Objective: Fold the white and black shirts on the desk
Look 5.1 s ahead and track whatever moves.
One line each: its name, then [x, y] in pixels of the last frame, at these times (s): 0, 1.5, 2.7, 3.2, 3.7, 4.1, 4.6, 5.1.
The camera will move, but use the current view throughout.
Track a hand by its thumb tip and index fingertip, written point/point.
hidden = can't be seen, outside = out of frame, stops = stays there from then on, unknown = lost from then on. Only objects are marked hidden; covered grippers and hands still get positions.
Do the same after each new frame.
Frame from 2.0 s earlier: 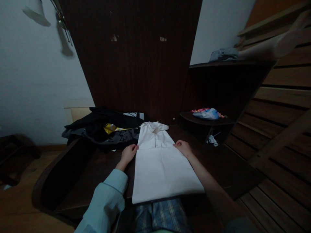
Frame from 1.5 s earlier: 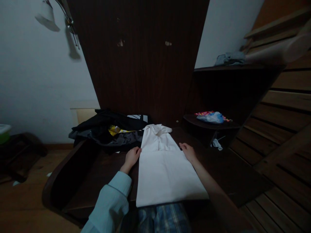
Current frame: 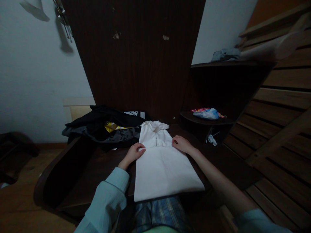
white T-shirt: [161, 161] [169, 177] [169, 163] [165, 151] [165, 148] [165, 149] [176, 159] [174, 156]
left hand: [145, 150]/[144, 150] [151, 203]/[147, 211] [151, 155]/[151, 159] [147, 134]/[146, 131] [146, 135]/[147, 130] [144, 147]/[141, 148] [159, 174]/[160, 164] [156, 176]/[162, 173]

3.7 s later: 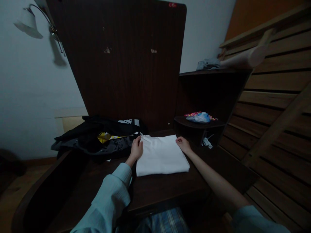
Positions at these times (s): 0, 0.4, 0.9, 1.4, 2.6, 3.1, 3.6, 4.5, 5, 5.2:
white T-shirt: [161, 155] [161, 157] [172, 166] [170, 163] [159, 176] [169, 167] [177, 160] [170, 162] [147, 170] [147, 169]
left hand: [141, 143]/[142, 138] [139, 156]/[136, 157] [155, 185]/[156, 174] [152, 188]/[159, 183] [141, 136]/[143, 132] [141, 152]/[144, 146] [146, 157]/[147, 157] [151, 154]/[157, 142] [127, 157]/[126, 151] [126, 154]/[126, 154]
right hand: [176, 142]/[177, 142] [183, 159]/[187, 164] [198, 171]/[202, 173] [192, 186]/[183, 172] [179, 150]/[176, 144] unknown

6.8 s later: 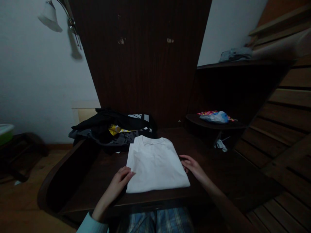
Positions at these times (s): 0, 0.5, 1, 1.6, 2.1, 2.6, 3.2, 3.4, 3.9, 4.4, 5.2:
left hand: [133, 173]/[134, 178] [133, 172]/[130, 175] [132, 174]/[126, 171] [133, 178]/[129, 177] [131, 178]/[129, 180] [132, 178]/[129, 180] [130, 177]/[128, 181] [130, 177]/[127, 180] [130, 174]/[128, 177] [130, 177]/[128, 175] [130, 173]/[126, 177]
right hand: [181, 161]/[178, 159] [180, 164]/[183, 168] [178, 168]/[179, 166] [183, 170]/[181, 167] [181, 169]/[180, 168] [179, 169]/[178, 171] [179, 163]/[180, 166] [179, 164]/[179, 167] [178, 170]/[177, 169] [176, 167]/[177, 167] [177, 162]/[176, 162]

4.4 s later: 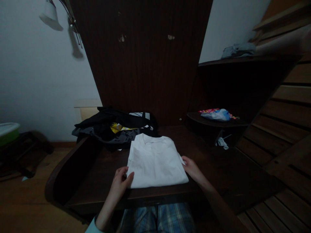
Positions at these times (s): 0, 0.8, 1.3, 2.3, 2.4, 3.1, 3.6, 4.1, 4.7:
white T-shirt: [155, 162] [156, 162] [156, 162] [161, 164] [162, 165] stops
left hand: [132, 173]/[130, 171] [131, 169]/[128, 173] [132, 169]/[131, 173] [130, 168]/[130, 169] [132, 170]/[130, 168] [137, 186]/[135, 171] [140, 176]/[139, 172] [139, 169]/[138, 172] [137, 172]/[131, 174]
right hand: [176, 164]/[178, 164] [177, 159]/[177, 160] [176, 162]/[174, 163] [187, 167]/[189, 167] [189, 166]/[189, 165] [193, 181]/[188, 177] [185, 185]/[185, 177] [187, 168]/[190, 173] [189, 170]/[197, 174]

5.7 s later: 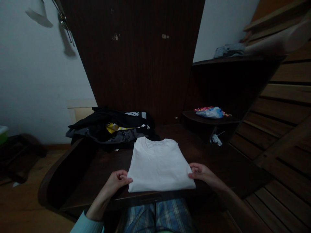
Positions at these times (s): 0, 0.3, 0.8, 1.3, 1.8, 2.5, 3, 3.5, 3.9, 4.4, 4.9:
left hand: [134, 180]/[128, 181] [131, 176]/[123, 181] [130, 188]/[130, 182] [131, 184]/[125, 184] [130, 185]/[125, 185] [131, 177]/[126, 182] [130, 168]/[129, 174] [135, 162]/[134, 163] [131, 162]/[129, 164] [135, 154]/[132, 155] [138, 144]/[138, 149]
right hand: [188, 176]/[186, 170] [189, 175]/[189, 170] [195, 186]/[186, 171] [191, 179]/[190, 172] [194, 181]/[191, 170] [190, 176]/[188, 169] [190, 165]/[187, 163] [180, 157]/[181, 157] [183, 153]/[184, 157] [178, 148]/[178, 146] [175, 143]/[176, 141]

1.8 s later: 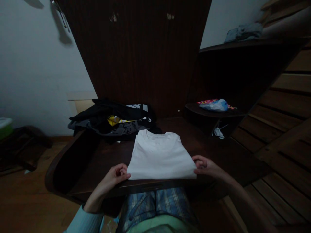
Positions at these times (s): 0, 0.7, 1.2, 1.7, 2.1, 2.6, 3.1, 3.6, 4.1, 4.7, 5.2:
left hand: [132, 175]/[127, 175] [133, 168]/[128, 172] [131, 159]/[131, 165] [137, 154]/[135, 154] [132, 154]/[131, 155] [137, 146]/[133, 147] [139, 137]/[140, 141] [139, 137]/[136, 137] [136, 135]/[134, 140] [135, 136]/[133, 138] [137, 137]/[133, 143]
right hand: [195, 172]/[192, 162] [190, 168]/[188, 160] [191, 157]/[188, 155] [182, 149]/[182, 149] [184, 146]/[185, 149] [179, 140]/[179, 138] [176, 135]/[177, 134] [178, 136]/[175, 132] [180, 133]/[180, 133] [178, 134]/[180, 132] [180, 134]/[181, 139]

